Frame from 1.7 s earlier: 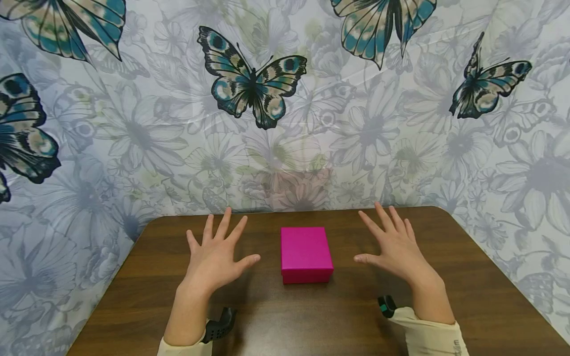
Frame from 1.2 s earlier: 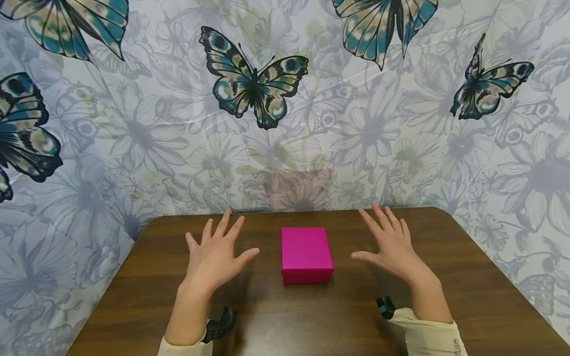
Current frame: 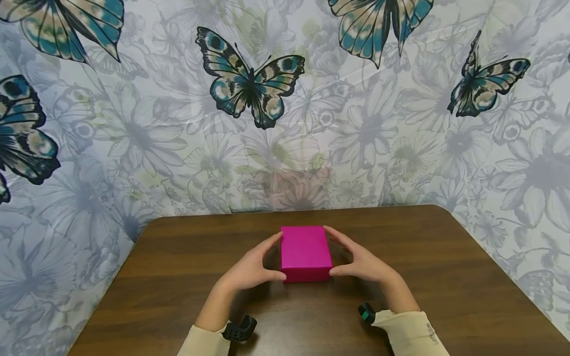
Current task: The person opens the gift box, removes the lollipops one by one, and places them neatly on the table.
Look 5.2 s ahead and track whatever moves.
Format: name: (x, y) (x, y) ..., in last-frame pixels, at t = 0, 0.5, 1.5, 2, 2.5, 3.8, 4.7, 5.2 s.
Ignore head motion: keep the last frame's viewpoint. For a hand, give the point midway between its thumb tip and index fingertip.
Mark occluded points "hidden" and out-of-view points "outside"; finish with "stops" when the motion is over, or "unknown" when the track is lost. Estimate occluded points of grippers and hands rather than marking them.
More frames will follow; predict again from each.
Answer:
pink box lid with white interior: (305, 248) (306, 248) (308, 238) (309, 233) (309, 232) (313, 228) (309, 234) (298, 230)
left hand: (284, 255) (287, 257) (289, 248) (286, 242) (284, 237) (285, 236) (282, 229) (271, 226)
right hand: (328, 249) (326, 252) (329, 244) (330, 240) (331, 233) (339, 228) (334, 231) (326, 226)

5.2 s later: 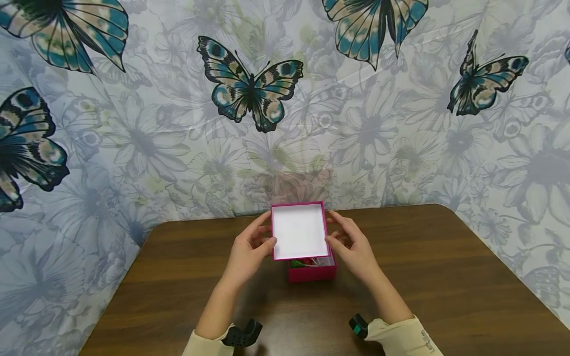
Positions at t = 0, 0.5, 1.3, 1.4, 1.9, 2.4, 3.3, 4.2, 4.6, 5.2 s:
pink box lid with white interior: (299, 230) (284, 232) (248, 235) (245, 235) (239, 240) (238, 245) (240, 257) stops
left hand: (273, 227) (259, 225) (224, 226) (221, 226) (215, 230) (215, 236) (219, 250) (219, 254) (216, 247) (211, 227)
right hand: (327, 227) (306, 240) (268, 243) (265, 243) (257, 249) (257, 254) (258, 263) (257, 267) (257, 267) (248, 264)

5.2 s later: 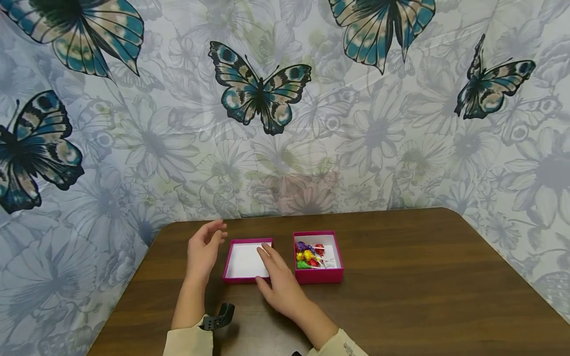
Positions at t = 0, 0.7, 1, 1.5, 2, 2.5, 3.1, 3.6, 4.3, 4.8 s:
left hand: (219, 228) (256, 223) (276, 233) (296, 253) (300, 258) stops
right hand: (255, 264) (286, 232) (303, 229) (315, 237) (319, 246) (318, 253) stops

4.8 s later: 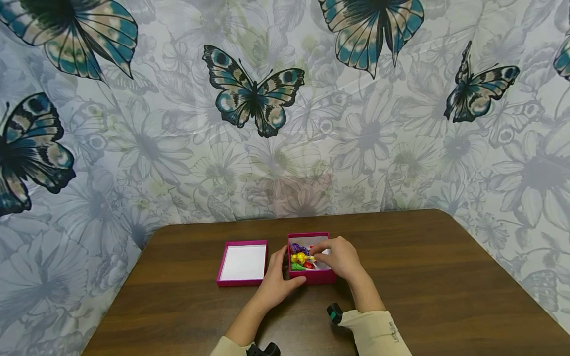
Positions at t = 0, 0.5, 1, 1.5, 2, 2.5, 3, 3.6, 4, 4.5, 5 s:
yellow lollipop: (301, 258) (301, 248) (314, 228) (340, 225) (345, 231) stops
right hand: (312, 257) (312, 247) (324, 234) (347, 232) (351, 237) (350, 240) (348, 241) (346, 238) (337, 230) (312, 239) (304, 247)

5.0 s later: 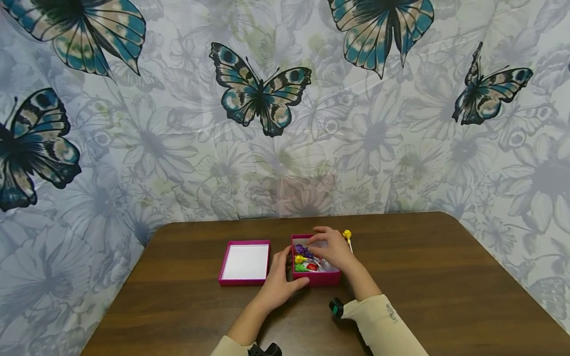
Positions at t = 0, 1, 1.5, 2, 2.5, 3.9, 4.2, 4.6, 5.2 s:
purple lollipop: (299, 249) (301, 250) (302, 243) (311, 233) (330, 224) (365, 230) (365, 233) stops
right hand: (308, 248) (310, 251) (311, 243) (322, 235) (339, 230) (372, 238) (370, 241) stops

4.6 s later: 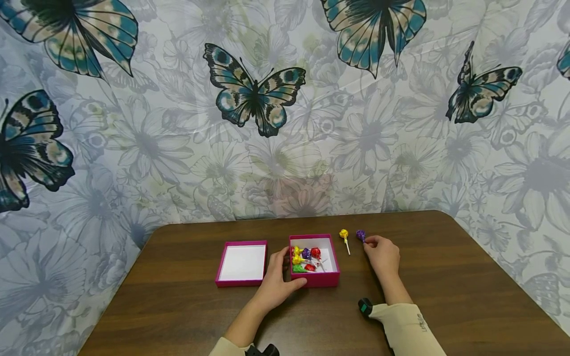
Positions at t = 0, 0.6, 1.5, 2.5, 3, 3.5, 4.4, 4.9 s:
right hand: (367, 244) (366, 244) (365, 241) (339, 232) (322, 241) (313, 250) (311, 263) (316, 263)

